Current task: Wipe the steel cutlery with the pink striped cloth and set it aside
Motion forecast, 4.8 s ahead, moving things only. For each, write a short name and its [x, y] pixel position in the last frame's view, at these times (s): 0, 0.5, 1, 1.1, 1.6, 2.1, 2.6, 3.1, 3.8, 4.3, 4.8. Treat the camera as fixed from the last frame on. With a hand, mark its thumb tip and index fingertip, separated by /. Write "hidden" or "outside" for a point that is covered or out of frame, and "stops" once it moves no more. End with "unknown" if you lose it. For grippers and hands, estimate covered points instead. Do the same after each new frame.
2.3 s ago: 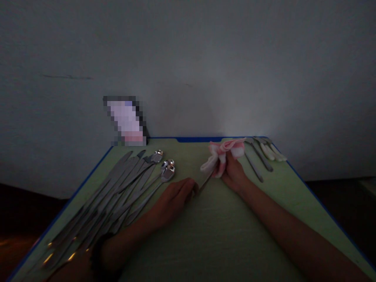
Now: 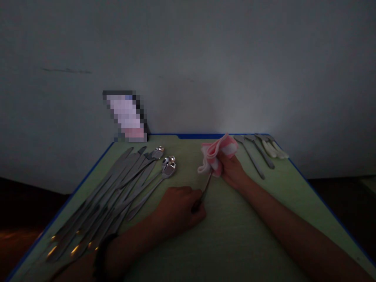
long steel spoon: [210, 177] [206, 178] [210, 177] [210, 177] [207, 178] [206, 177] [207, 174] [207, 174] [199, 173] [199, 174] [206, 174]
pink and white striped cloth: [217, 154] [211, 157] [219, 156] [219, 156] [212, 158] [211, 161] [218, 155] [214, 158] [205, 167] [207, 164] [215, 160]
left hand: [200, 207]/[195, 210] [200, 206]/[195, 209] [198, 204]/[198, 203] [199, 203]/[197, 204] [199, 203]/[198, 203] [199, 207]/[198, 206] [201, 192]/[207, 183] [201, 191]/[202, 196] [197, 186]/[200, 184] [198, 185]/[202, 182] [199, 186]/[199, 193]
right hand: [217, 150]/[214, 150] [211, 157]/[206, 156] [228, 142]/[215, 149] [227, 143]/[215, 149] [215, 152]/[209, 155] [218, 151]/[209, 155] [218, 153]/[215, 148] [216, 151]/[214, 158] [208, 163]/[203, 161] [211, 158]/[207, 157] [222, 150]/[217, 152]

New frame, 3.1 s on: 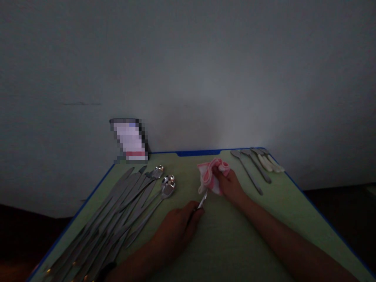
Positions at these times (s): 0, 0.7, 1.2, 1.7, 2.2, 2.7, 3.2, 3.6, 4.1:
long steel spoon: [206, 193] [198, 192] [198, 193] [204, 193] [201, 189] [203, 188] [201, 190] [205, 194] [196, 195]
pink and white striped cloth: [211, 175] [203, 186] [205, 182] [213, 177] [208, 173] [208, 169] [207, 173] [212, 172] [200, 179]
left hand: [200, 211]/[201, 215] [197, 205]/[200, 203] [197, 204]/[201, 201] [198, 206]/[199, 213] [196, 204]/[198, 209] [198, 207]/[197, 215] [196, 203]/[196, 212] [199, 212]/[202, 212] [197, 204]/[202, 194]
right hand: [214, 169]/[212, 176] [206, 182]/[201, 180] [209, 176]/[205, 175] [219, 168]/[214, 169] [211, 168]/[208, 176] [215, 163]/[208, 169] [210, 169]/[206, 167] [219, 164]/[211, 168] [207, 173]/[199, 176]

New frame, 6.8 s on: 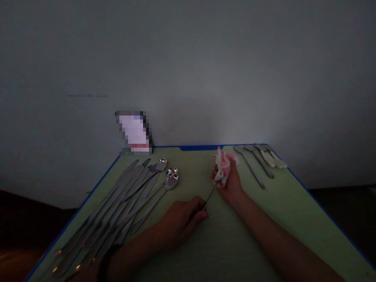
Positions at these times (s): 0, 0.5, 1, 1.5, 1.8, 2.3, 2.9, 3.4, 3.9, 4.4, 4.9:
long steel spoon: [213, 189] [212, 188] [211, 189] [208, 188] [204, 180] [208, 185] [202, 180] [200, 171] [213, 161] [255, 153] [253, 155]
pink and white striped cloth: [223, 166] [220, 166] [217, 168] [215, 170] [201, 176] [215, 165] [212, 166] [212, 174] stops
left hand: [207, 213]/[203, 218] [206, 209]/[205, 213] [204, 205]/[204, 210] [204, 203]/[205, 208] [199, 197]/[198, 212] [202, 200]/[202, 214] [196, 191]/[193, 214] [191, 186]/[190, 207] [201, 195]/[200, 210] [205, 200]/[200, 216] [206, 202]/[200, 219]

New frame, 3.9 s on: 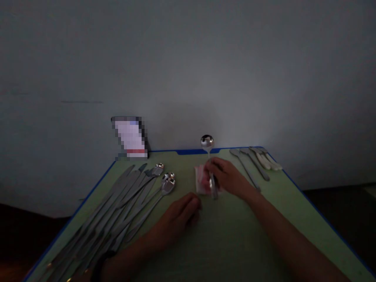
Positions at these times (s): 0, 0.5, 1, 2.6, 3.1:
long steel spoon: [210, 165] [251, 156] [249, 158] hidden [256, 162]
left hand: [198, 200]/[197, 215] [202, 205]/[197, 222] [203, 207]/[197, 225] [204, 210]/[199, 226] [204, 212]/[199, 226]
right hand: [209, 165]/[209, 175] [250, 155]/[247, 155] [252, 162]/[248, 163] unknown

